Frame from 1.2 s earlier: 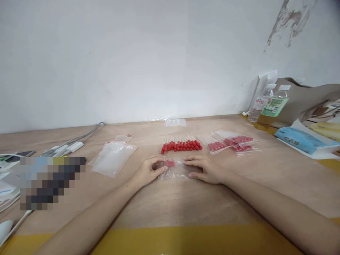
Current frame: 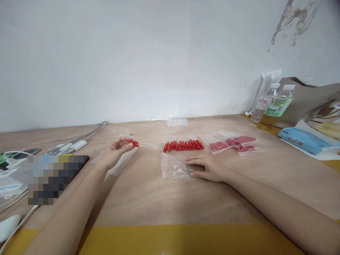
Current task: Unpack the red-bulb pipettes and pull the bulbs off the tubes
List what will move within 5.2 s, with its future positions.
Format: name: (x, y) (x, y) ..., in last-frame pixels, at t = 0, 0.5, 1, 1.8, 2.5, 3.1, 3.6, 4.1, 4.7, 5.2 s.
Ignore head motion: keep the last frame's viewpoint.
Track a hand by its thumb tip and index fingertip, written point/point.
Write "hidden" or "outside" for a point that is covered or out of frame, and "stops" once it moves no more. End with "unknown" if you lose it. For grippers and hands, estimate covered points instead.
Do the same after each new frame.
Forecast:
clear zip bag: (176, 167) (176, 168) (176, 168) (179, 172) (159, 153) (125, 145) (123, 151) stops
clear zip bag: (216, 143) (216, 143) (216, 143) (216, 143) (216, 143) (223, 140) (184, 175) (183, 173) (186, 178) (183, 180)
bunch of red-bulb pipettes: (138, 144) (160, 145) (161, 146) (161, 147) (161, 147) (161, 147) (161, 147) (161, 147) hidden hidden
left hand: (134, 145)/(133, 140) (159, 152)/(161, 150) (164, 151)/(163, 146) (167, 184)/(173, 163) (148, 151)/(144, 144) (134, 149)/(133, 145) (171, 162)/(169, 158) (175, 169)/(167, 156) (175, 171)/(169, 157) (171, 167)/(171, 159)
right hand: (192, 176)/(185, 163) (192, 176)/(185, 163) (192, 177)/(185, 164) (195, 180)/(185, 164) (224, 147)/(225, 147) (218, 141)/(224, 146) (185, 173)/(179, 170) (182, 170)/(179, 165) (171, 167)/(166, 168) (173, 164)/(170, 167)

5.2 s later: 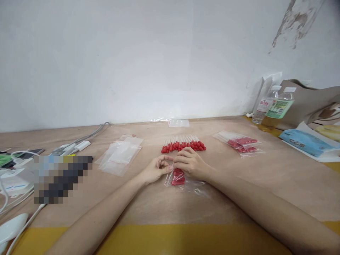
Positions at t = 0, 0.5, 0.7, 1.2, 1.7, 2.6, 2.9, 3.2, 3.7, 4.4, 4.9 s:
clear zip bag: (186, 181) (187, 182) (187, 181) (187, 182) (187, 182) (180, 170) (181, 168) (181, 168) (181, 169) (179, 168) (180, 167)
bunch of red-bulb pipettes: hidden hidden hidden hidden hidden (178, 165) (178, 165) (178, 165) (177, 165) (166, 164) (141, 149)
left hand: (175, 167)/(173, 160) (172, 170)/(175, 172) (172, 170)/(174, 167) (171, 168)/(175, 169) (168, 169)/(171, 171) (168, 165)/(172, 163) (171, 162)/(175, 165) (175, 168)/(179, 161) (176, 168)/(176, 163) (168, 170)/(169, 164) (140, 151)/(142, 150)
right hand: (176, 165)/(173, 168) (178, 164)/(176, 167) (178, 163)/(175, 166) (177, 164)/(176, 167) (178, 165)/(176, 167) (191, 174)/(186, 165) stops

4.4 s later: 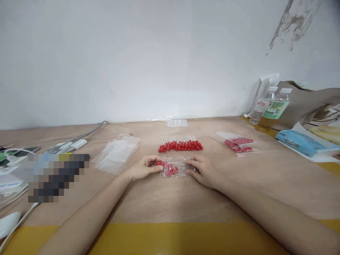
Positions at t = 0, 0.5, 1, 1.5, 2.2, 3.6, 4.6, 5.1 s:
bunch of red-bulb pipettes: (163, 163) (137, 148) (134, 153) (148, 143) (158, 146) stops
red-bulb pipette: hidden (143, 153) (140, 166) (140, 166) (147, 164) (155, 147) stops
bunch of red-bulb pipettes: (174, 171) (174, 171) (174, 171) (174, 171) (174, 171) (174, 171) (172, 173) (168, 168)
left hand: (164, 169)/(165, 164) (136, 150)/(138, 149) (130, 157)/(133, 153) (149, 145)/(150, 141) (155, 163)/(152, 161) (157, 155)/(155, 145) (168, 177)/(173, 174) (166, 171)/(169, 168)

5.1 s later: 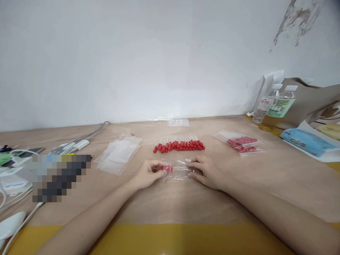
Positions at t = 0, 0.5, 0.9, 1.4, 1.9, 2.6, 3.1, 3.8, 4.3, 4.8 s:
clear zip bag: (178, 170) (176, 169) (176, 168) (176, 169) (177, 170) (181, 173) (178, 171) (122, 150) (120, 153) (120, 153)
clear zip bag: (240, 138) (240, 138) (240, 138) (240, 138) (240, 138) (240, 138) (236, 138) (217, 137) (183, 186) (179, 176)
bunch of red-bulb pipettes: (169, 169) (120, 140) (149, 143) (152, 145) (154, 148) stops
left hand: (168, 172)/(171, 168) (122, 143)/(120, 139) (150, 146)/(151, 143) (158, 146)/(154, 145) (156, 153)/(158, 147) (171, 189)/(179, 166) (168, 172)/(165, 161) (112, 156)/(107, 150) (183, 192)/(188, 166) (177, 175)/(182, 163)
right hand: (190, 175)/(186, 167) (191, 174)/(187, 167) (191, 175)/(187, 167) (191, 174)/(187, 168) (192, 175)/(187, 168) (192, 183)/(183, 164) (233, 143)/(238, 141) (233, 130)/(230, 134) (184, 165)/(185, 165) (186, 172)/(189, 161)

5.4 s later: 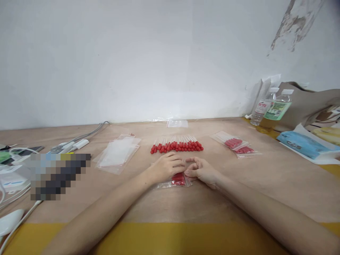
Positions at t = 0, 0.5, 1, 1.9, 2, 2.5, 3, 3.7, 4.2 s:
clear zip bag: (175, 179) (174, 179) (174, 180) (172, 179) (171, 180) (175, 172) (174, 171) stops
bunch of red-bulb pipettes: hidden hidden hidden hidden hidden hidden (182, 170) (213, 144) (207, 141)
left hand: (183, 169)/(187, 170) (184, 167)/(182, 171) (183, 166)/(181, 170) (182, 166)/(182, 167) (181, 164)/(183, 166) (175, 181)/(177, 161) (176, 178)/(179, 163) stops
right hand: (183, 174)/(186, 161) (184, 174)/(185, 162) (182, 168)/(181, 169) (187, 167)/(189, 167) (186, 169)/(188, 165) (186, 170)/(181, 169) (184, 178)/(184, 170) (216, 144)/(214, 142) (207, 144)/(206, 139)

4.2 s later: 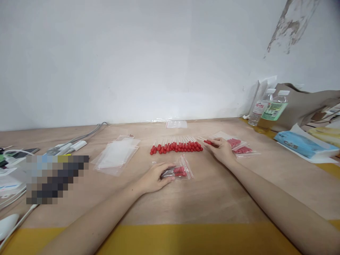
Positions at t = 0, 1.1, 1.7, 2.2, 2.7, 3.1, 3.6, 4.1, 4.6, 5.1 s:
red-bulb pipette: hidden hidden (182, 174) (212, 141) (203, 143) (202, 145) hidden hidden hidden hidden
bunch of red-bulb pipettes: hidden hidden hidden (180, 177) (180, 177) (180, 177) (179, 176) (183, 171) (217, 132) (203, 144)
left hand: (174, 179)/(178, 165) (176, 184)/(179, 164) (177, 185)/(180, 165) (177, 185)/(180, 164) (177, 185)/(180, 164) (176, 181)/(180, 164) (175, 178)/(180, 165) (175, 180)/(180, 164) (171, 181)/(178, 169) (176, 174)/(184, 163)
right hand: (206, 144)/(206, 140) (187, 171)/(181, 165) (185, 178)/(185, 176) (217, 140)/(217, 140) (205, 145)/(205, 144) (200, 154)/(199, 155) (187, 180)/(187, 180) (189, 173)/(186, 172) (223, 136)/(222, 132) (206, 147)/(200, 144)

